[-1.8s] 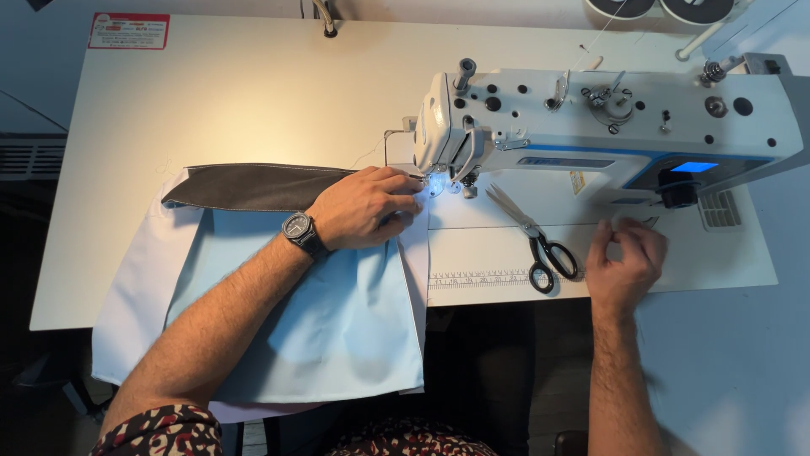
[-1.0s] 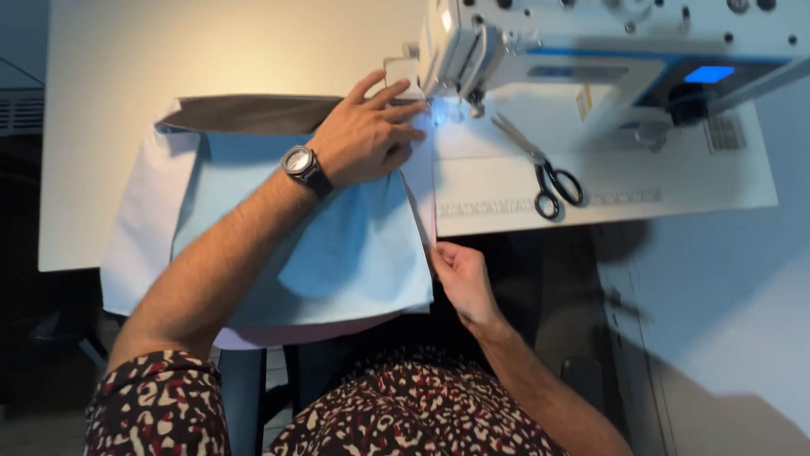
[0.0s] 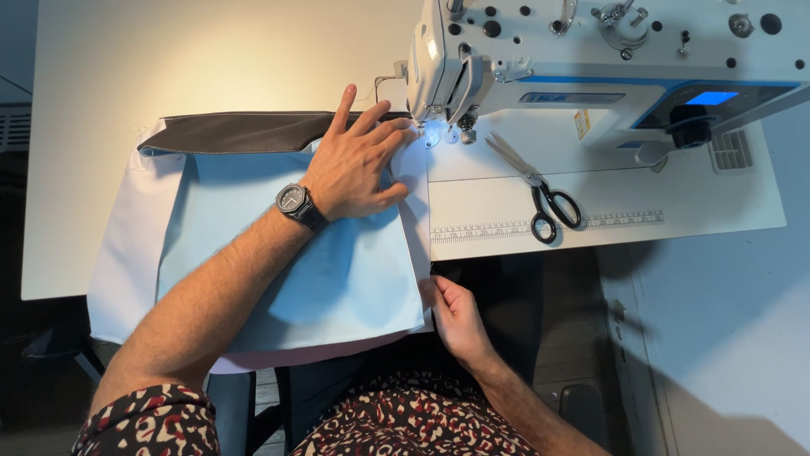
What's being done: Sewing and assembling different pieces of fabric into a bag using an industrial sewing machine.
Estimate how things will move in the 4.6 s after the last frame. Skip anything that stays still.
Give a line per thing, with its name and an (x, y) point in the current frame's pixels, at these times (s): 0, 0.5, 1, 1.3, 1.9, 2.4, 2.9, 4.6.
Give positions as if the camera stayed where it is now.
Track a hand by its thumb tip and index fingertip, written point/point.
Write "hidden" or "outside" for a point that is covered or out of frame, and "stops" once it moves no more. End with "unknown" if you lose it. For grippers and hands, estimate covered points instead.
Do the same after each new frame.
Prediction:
blue, pink and black fabric bag: (272, 234) (276, 228) (275, 216) (275, 212) (283, 199) (279, 195) (277, 198) (248, 205)
left hand: (405, 185)/(406, 133) (402, 179)/(408, 117) (392, 167)/(404, 111) (390, 159)/(399, 101) (388, 137)/(394, 79) (390, 165)/(406, 111) (400, 312)/(390, 251) (395, 295)/(409, 268)
right hand: (426, 285)/(411, 289) (429, 277)/(416, 284) (429, 272)/(416, 275) (432, 270)/(418, 269) (437, 270)/(430, 272) (436, 271)/(429, 268) (437, 270)/(428, 274) unknown

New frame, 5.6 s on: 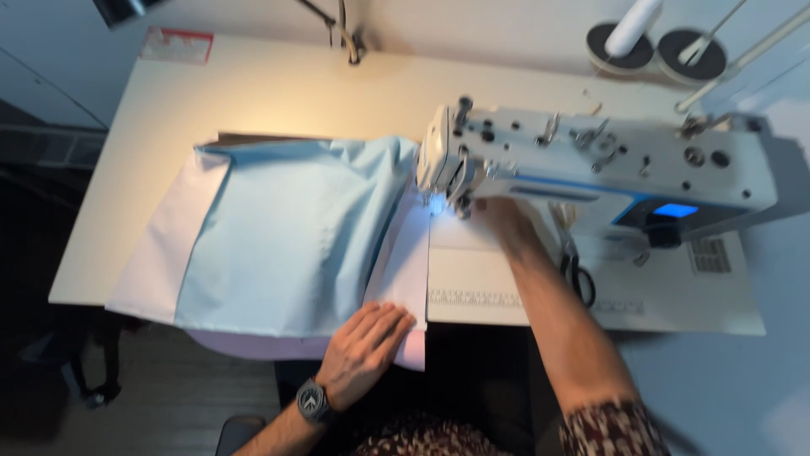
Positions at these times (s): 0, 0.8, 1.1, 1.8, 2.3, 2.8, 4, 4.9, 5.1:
blue, pink and black fabric bag: (285, 243) (281, 230) (272, 227) (260, 232) (261, 227) (264, 219) (281, 191) (289, 173) (293, 160)
left hand: (393, 333)/(408, 313) (396, 331)/(405, 311) (395, 327)/(403, 308) (387, 331)/(395, 310) (384, 328)/(396, 308) (387, 322)/(398, 299) (422, 344)/(403, 281) (410, 280)/(410, 253) (410, 273)/(412, 243)
right hand: (462, 197)/(468, 199) (481, 142)/(451, 129) (487, 128)/(449, 111) (467, 161)/(431, 145) (481, 200)/(448, 185) (474, 217)/(443, 202) (439, 123)/(425, 117) (428, 96)/(425, 92) (430, 92)/(427, 87)

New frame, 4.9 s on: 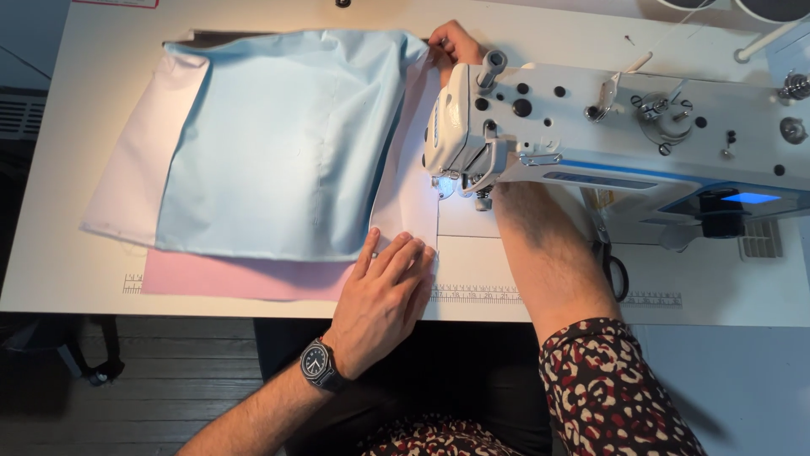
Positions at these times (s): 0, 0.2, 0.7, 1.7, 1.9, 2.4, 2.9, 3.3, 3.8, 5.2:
blue, pink and black fabric bag: (276, 158) (279, 143) (279, 120) (283, 97) (285, 95) (281, 102) (279, 95) (280, 92) (279, 101) (277, 100)
left hand: (428, 285)/(427, 252) (428, 277)/(429, 241) (435, 268)/(427, 217) (437, 264)/(426, 188) (437, 267)/(424, 186) (433, 263)/(421, 181) (433, 264)/(419, 182) (434, 269)/(420, 183) (432, 263)/(418, 181) (433, 272)/(420, 184)
right hand: (437, 49)/(434, 44) (440, 44)/(436, 37) (436, 23)/(434, 19) (448, 2)/(448, 8) (456, 18)/(465, 11) (639, 261)/(654, 243) (643, 256)/(647, 251) (644, 252)/(651, 243) (643, 261)/(651, 252) (640, 251)/(639, 255)

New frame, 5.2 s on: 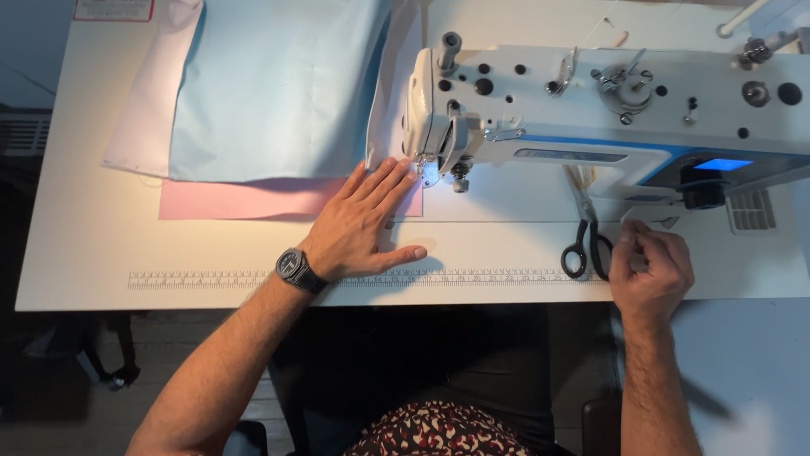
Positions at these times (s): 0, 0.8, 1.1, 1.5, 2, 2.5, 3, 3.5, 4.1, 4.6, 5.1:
blue, pink and black fabric bag: (272, 96) (276, 87) (279, 93) (268, 92) (172, 182) (145, 227) (149, 235) (160, 236) (157, 234) (119, 240) (138, 214)
black-handled scissors: (589, 220) (589, 220) (589, 220) (589, 220) (591, 247) (424, 308) (390, 317) (381, 311) (399, 324) (566, 256) (568, 250)
left hand: (422, 255)/(410, 173) (425, 262)/(409, 176) (425, 266)/(411, 180) (416, 273)/(402, 187) (382, 324)/(344, 235) (326, 295)/(315, 263) (328, 296)/(325, 274) (329, 300)/(334, 272) (321, 298)/(327, 273) (298, 293)/(300, 273) (313, 260)/(317, 246)

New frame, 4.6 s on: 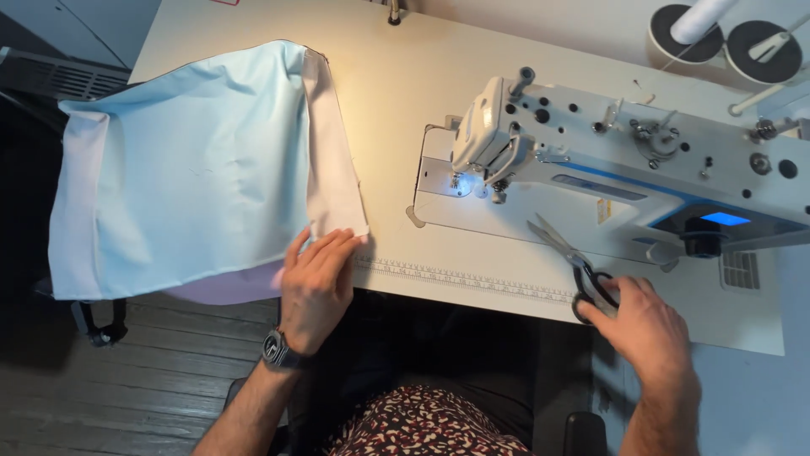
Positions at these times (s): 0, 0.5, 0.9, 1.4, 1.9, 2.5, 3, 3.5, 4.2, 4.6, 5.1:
blue, pink and black fabric bag: (202, 177) (228, 157) (228, 144) (229, 144) (256, 206) (187, 296) (275, 314) outside outside outside outside
left hand: (345, 257)/(352, 238) (364, 229)/(372, 216) (366, 225)/(374, 209) (368, 226)/(374, 210) (339, 327)/(349, 317) (254, 212)/(173, 183) (355, 357)/(358, 327) outside/(317, 437) outside outside outside
right hand: (583, 309)/(611, 291) (405, 253)/(437, 191) (397, 249)/(442, 196) (389, 189)/(426, 152) (378, 191)/(396, 136) (335, 316)/(331, 311) (420, 249)/(399, 246) (466, 395)/(533, 374) (442, 395)/(434, 369) outside outside

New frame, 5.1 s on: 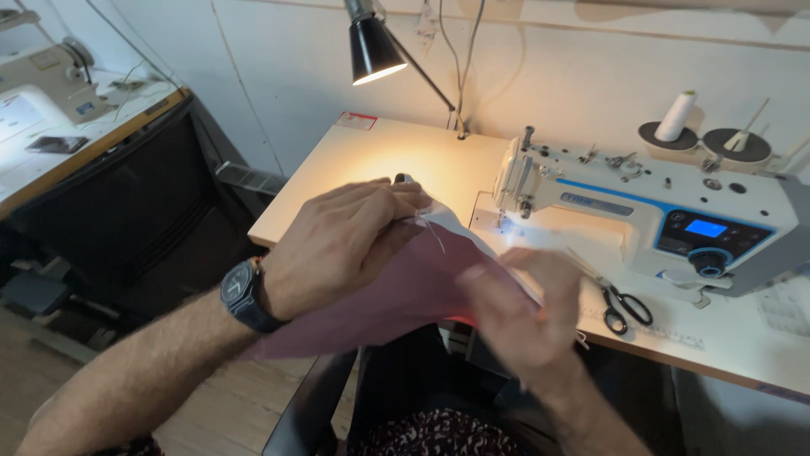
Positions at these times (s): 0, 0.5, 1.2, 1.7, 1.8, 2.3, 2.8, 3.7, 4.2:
blue, pink and black fabric bag: (392, 279) (391, 319) (403, 336) (413, 332) (415, 327) (397, 306) (363, 298) (396, 297) (399, 294)
left hand: (417, 232)/(412, 211) (420, 252)/(404, 231) (431, 252)/(430, 238) (431, 242)/(439, 234) (435, 240)/(435, 231) (406, 202)/(408, 193) (365, 170)/(364, 162) (476, 247)/(483, 235) (483, 248)/(480, 234)
right hand: (468, 276)/(483, 254) (451, 271)/(463, 254) (472, 281)/(489, 253) (478, 287)/(481, 282) (479, 286)/(480, 280) (498, 307)/(501, 295) (470, 295)/(473, 288) (446, 349)/(442, 356) (457, 353)/(452, 363)

